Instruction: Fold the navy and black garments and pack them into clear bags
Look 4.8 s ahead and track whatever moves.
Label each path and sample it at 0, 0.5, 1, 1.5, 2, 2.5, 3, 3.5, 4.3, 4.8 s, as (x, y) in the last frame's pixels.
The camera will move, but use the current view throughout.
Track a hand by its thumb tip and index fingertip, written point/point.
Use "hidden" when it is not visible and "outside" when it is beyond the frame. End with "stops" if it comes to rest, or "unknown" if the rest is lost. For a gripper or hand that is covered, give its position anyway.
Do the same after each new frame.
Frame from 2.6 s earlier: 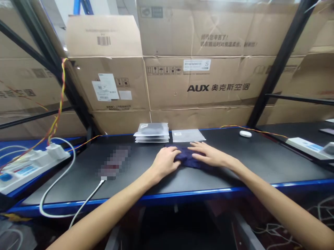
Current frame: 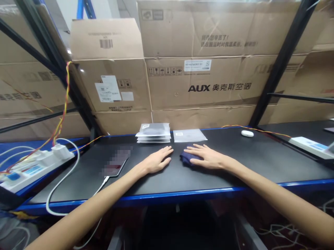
navy garment: (190, 158) (200, 158) (202, 159) (201, 160) (199, 159) (199, 160) (199, 160) (192, 157) (189, 161) (187, 160)
clear plastic bag: (189, 135) (189, 135) (180, 143) (180, 144) (181, 144) (181, 145) (180, 144) (184, 145) (185, 146) (186, 143)
left hand: (171, 160)/(174, 150) (187, 151)/(189, 144) (179, 157)/(181, 152) (176, 156)/(176, 158) (171, 156)/(176, 157) (174, 158)/(176, 159) (171, 156)/(174, 155) (173, 156)/(179, 152) (173, 156)/(181, 150) (174, 156)/(181, 150)
right hand: (192, 163)/(185, 151) (204, 162)/(195, 150) (205, 170)/(196, 154) (206, 168)/(194, 155) (204, 167)/(193, 156) (203, 167)/(192, 158) (203, 167)/(192, 158) (197, 167)/(185, 155) (197, 169)/(182, 159) (194, 167)/(180, 157)

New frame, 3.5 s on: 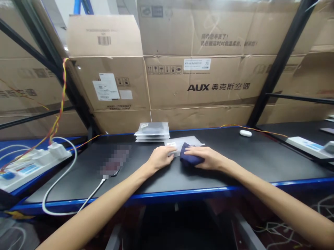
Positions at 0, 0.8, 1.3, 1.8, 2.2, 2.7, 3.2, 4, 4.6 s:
navy garment: (190, 156) (188, 160) (186, 159) (184, 150) (184, 152) (185, 145) stops
left hand: (172, 155)/(178, 151) (172, 155)/(180, 149) (173, 155)/(180, 149) (174, 155)/(175, 154) (173, 155)/(174, 154) (173, 154)/(175, 154) (173, 155)/(174, 154) (170, 154)/(172, 154) (161, 154)/(175, 150)
right hand: (195, 166)/(184, 155) (196, 169)/(181, 158) (192, 166)/(179, 156) (182, 156)/(181, 151) (187, 162)/(181, 150) (181, 152)/(181, 149) (186, 148)/(178, 145) (181, 155)/(182, 150) (199, 153)/(191, 149)

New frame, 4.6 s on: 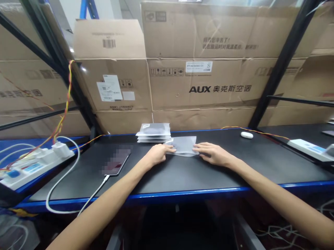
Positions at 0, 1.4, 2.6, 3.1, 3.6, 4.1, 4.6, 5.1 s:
navy garment: (184, 146) (178, 146) (185, 149) (187, 151) (162, 124) (160, 126) (156, 126) (156, 126)
clear plastic bag: (183, 146) (177, 146) (184, 150) (185, 151) (160, 124) (157, 126) stops
left hand: (162, 154)/(176, 151) (187, 158)/(185, 158) (162, 153)/(162, 156) (173, 156)/(183, 149) (155, 129)/(161, 123) (156, 131)/(157, 125) (168, 153)/(171, 145) (173, 159)/(173, 147)
right hand: (201, 154)/(193, 150) (191, 157)/(187, 157) (205, 160)/(198, 160) (202, 161)/(195, 159) (201, 162)/(193, 157) (200, 162)/(193, 158) (190, 162)/(184, 151) (180, 158)/(177, 146)

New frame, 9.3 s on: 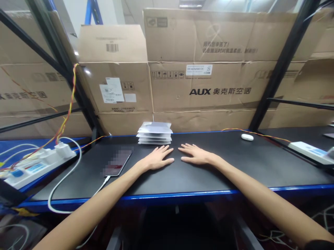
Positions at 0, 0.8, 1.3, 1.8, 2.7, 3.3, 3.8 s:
navy garment: (157, 128) (157, 128) (157, 128) (157, 128) (162, 127) (185, 151) (183, 150)
clear plastic bag: (156, 128) (156, 128) (156, 128) (156, 128) (159, 127) (182, 151) (182, 152)

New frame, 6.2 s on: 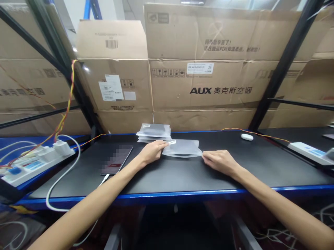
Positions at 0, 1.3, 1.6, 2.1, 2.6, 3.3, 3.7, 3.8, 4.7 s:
navy garment: (184, 147) (188, 147) (190, 158) (184, 171) (184, 170) (191, 157) (191, 159) (192, 159) (194, 153)
clear plastic bag: (183, 148) (186, 147) (186, 146) (185, 145) (189, 138) stops
left hand: (161, 149)/(171, 146) (183, 153)/(186, 150) (178, 158)/(186, 158) (170, 169)/(179, 169) (169, 169)/(179, 168) (186, 165)/(187, 152) (176, 163)/(187, 160) (180, 162)/(188, 159) (184, 149)/(187, 142)
right hand: (205, 156)/(206, 160) (203, 156)/(203, 160) (205, 155)/(206, 159) (204, 155)/(200, 149) (196, 149)/(193, 144) (200, 151)/(195, 147) (202, 155)/(196, 152) (202, 153)/(196, 150) (204, 159)/(198, 150)

